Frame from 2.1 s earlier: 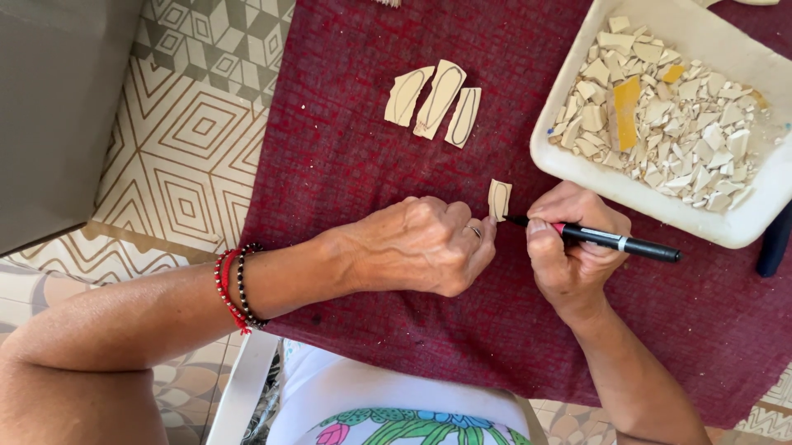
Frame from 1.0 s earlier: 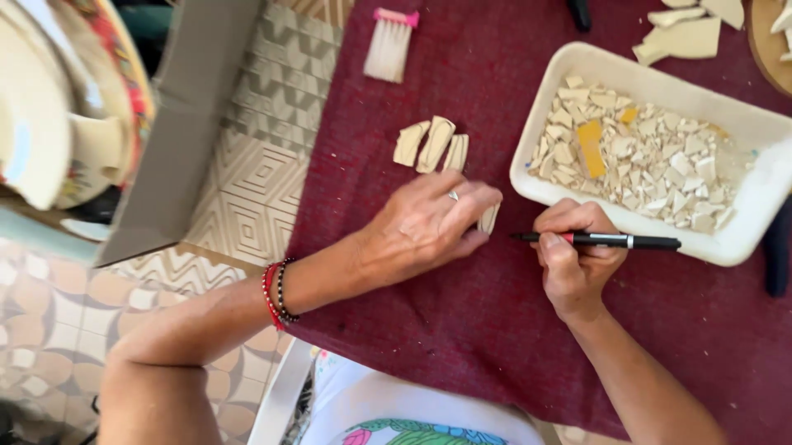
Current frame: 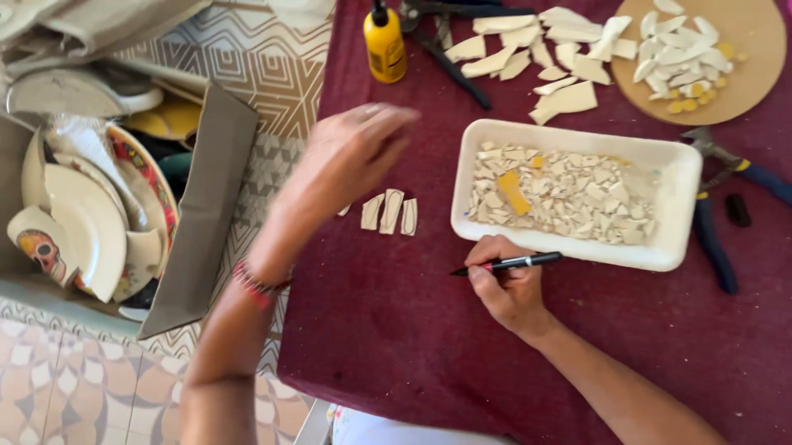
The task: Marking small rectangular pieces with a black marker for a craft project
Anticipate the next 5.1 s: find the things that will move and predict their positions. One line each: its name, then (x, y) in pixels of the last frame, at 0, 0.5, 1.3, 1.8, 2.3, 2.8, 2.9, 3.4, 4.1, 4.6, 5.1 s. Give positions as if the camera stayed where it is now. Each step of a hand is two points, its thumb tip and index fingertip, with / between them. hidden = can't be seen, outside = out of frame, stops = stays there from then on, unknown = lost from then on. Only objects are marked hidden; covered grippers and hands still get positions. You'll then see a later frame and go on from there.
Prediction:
black marker: (507, 263) (503, 265) (545, 256) (520, 257) (526, 260) (520, 257) (520, 257) (518, 258) (515, 259) (520, 258) (526, 257)
small curved cream ceramic shard: hidden hidden (425, 246) (409, 265) (431, 272) (426, 265) (423, 264) (425, 267) (441, 277) (437, 276) (432, 274)
left hand: (407, 148)/(414, 125) (503, 56)/(523, 56) (432, 270)/(433, 267) (416, 284)/(399, 273) (430, 284)/(441, 256) (418, 277)/(425, 233) (415, 277)/(424, 234) (418, 280)/(428, 248) (423, 287)/(423, 263) (441, 288)/(453, 261) (443, 295)/(450, 275)
right hand: (468, 264)/(467, 264) (470, 270)/(466, 271) (518, 242)/(512, 233) (481, 246)/(486, 241) (491, 245)/(495, 239) (488, 247)/(491, 242) (488, 247)/(491, 242) (485, 248)/(488, 241) (478, 247)/(482, 239) (482, 246)/(487, 238) (495, 243)/(498, 236)

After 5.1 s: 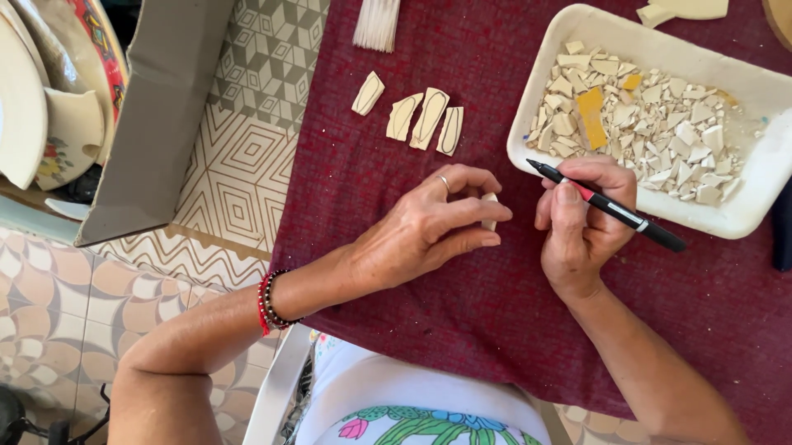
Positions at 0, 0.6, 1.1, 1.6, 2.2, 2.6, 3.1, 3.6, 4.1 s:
black marker: (606, 204) (574, 213) (546, 225) (541, 226) (546, 220) (550, 216) (554, 213) stops
small curved cream ceramic shard: (489, 210) (476, 208) (470, 205) stops
left hand: (498, 237)/(511, 215) (466, 249)/(463, 248) (454, 267)/(455, 257) (450, 268)/(451, 258) (451, 270)/(446, 259) stops
right hand: (570, 182)/(572, 172) (514, 201)/(521, 197) (488, 221)/(497, 219) (484, 220)/(493, 221) (490, 211)/(495, 209) (497, 204)/(503, 202) (502, 198)/(509, 198) (508, 194)/(514, 195) (509, 196)/(516, 196)

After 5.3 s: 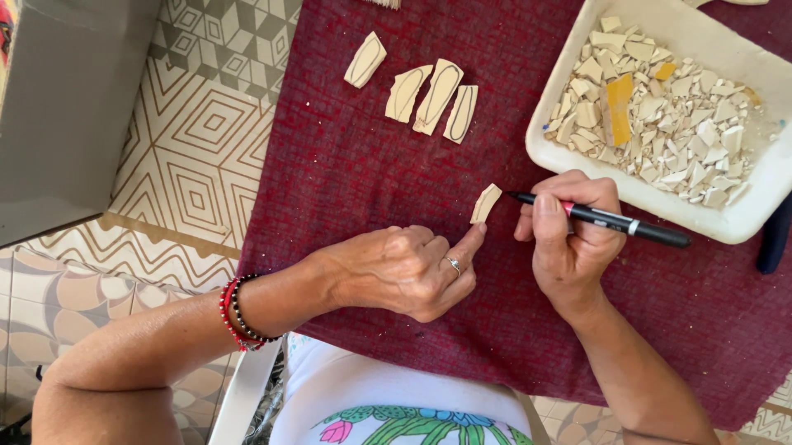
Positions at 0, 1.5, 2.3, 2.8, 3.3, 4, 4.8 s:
black marker: (598, 218) (578, 222) (585, 233) (572, 234) (569, 244) (559, 249) (576, 252)
left hand: (460, 277)/(448, 266) (460, 277)/(448, 268) (466, 221)/(498, 165) (469, 223)/(498, 161) (469, 223)/(495, 164) stops
right hand: (544, 195)/(542, 202) (527, 192)/(529, 212) (537, 209)/(548, 208) (524, 208)/(535, 208) (516, 220)/(525, 218) (505, 226)/(516, 225) (518, 236)/(526, 235)

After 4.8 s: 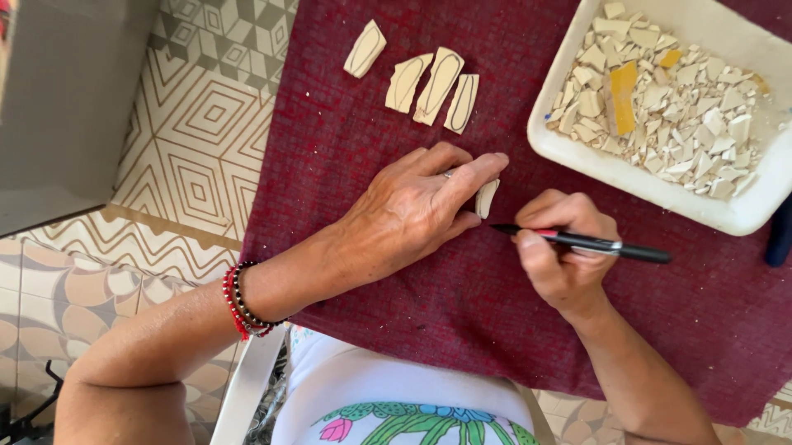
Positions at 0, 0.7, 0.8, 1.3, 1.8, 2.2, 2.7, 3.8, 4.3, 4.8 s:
black marker: (582, 242) (578, 230) (576, 228) (561, 223) (565, 226) (598, 228) (607, 219) (598, 215) stops
small curved cream ceramic shard: (486, 198) (412, 58) (414, 40) (424, 2) stops
long tapered cream ceramic shard: hidden outside outside outside outside (552, 49) (475, 145) (470, 148) (468, 144) (464, 127)
left hand: (471, 215)/(498, 156) (406, 89)/outside (407, 75)/outside (444, 20)/outside outside outside (447, 161)/(447, 109) (430, 156)/(439, 130) (427, 153)/(436, 130) (440, 174)/(433, 151)
right hand: (523, 227)/(531, 226) (521, 218)/(522, 215) (521, 218)/(523, 215) (513, 217)/(516, 210) (525, 223)/(524, 220) (550, 219)/(546, 217) (554, 197)/(560, 197) (542, 196)/(547, 193) stops

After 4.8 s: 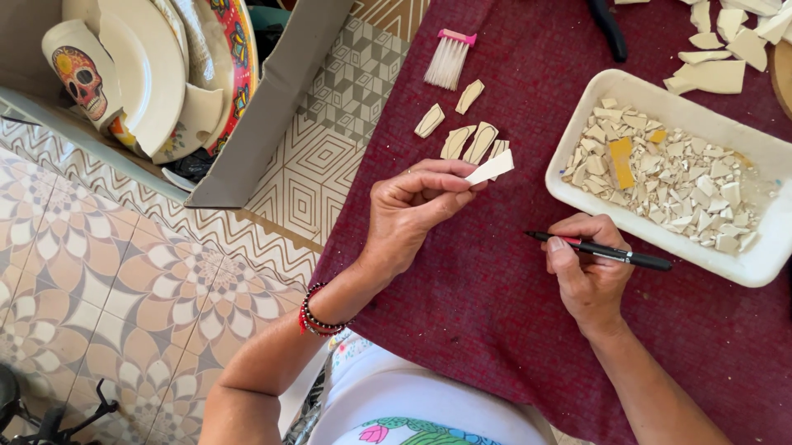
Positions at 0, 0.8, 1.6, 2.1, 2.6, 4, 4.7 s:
black marker: (599, 250) (618, 253) (610, 249) (614, 251) (581, 230) (557, 215) (558, 212)
long tapered cream ceramic shard: (491, 168) (504, 181) (500, 197) (494, 209) (498, 212) (488, 221) (489, 220)
left hand: (472, 197)/(468, 181) (490, 218)/(486, 203) (492, 227)/(488, 225) (503, 246)/(505, 245) (498, 240)/(496, 192) (492, 241)/(495, 170) (491, 243)/(493, 171)
right hand: (553, 234)/(558, 234) (572, 231)/(575, 230) (561, 231)/(565, 230) (567, 229)/(570, 230) (535, 214)/(538, 209) (517, 201)/(521, 207) (518, 197)/(522, 207)

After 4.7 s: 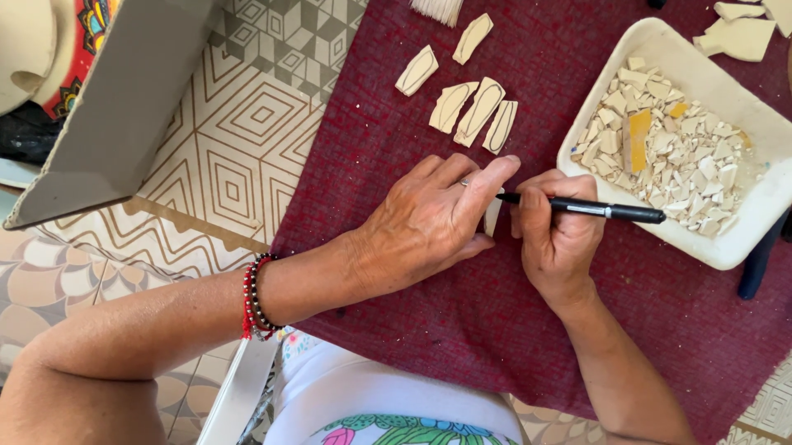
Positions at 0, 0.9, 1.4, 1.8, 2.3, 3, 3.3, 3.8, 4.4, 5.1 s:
black marker: (580, 206) (577, 207) (579, 208) (579, 207) (582, 208) (583, 212) (588, 209) (584, 211) (579, 211) (571, 220)

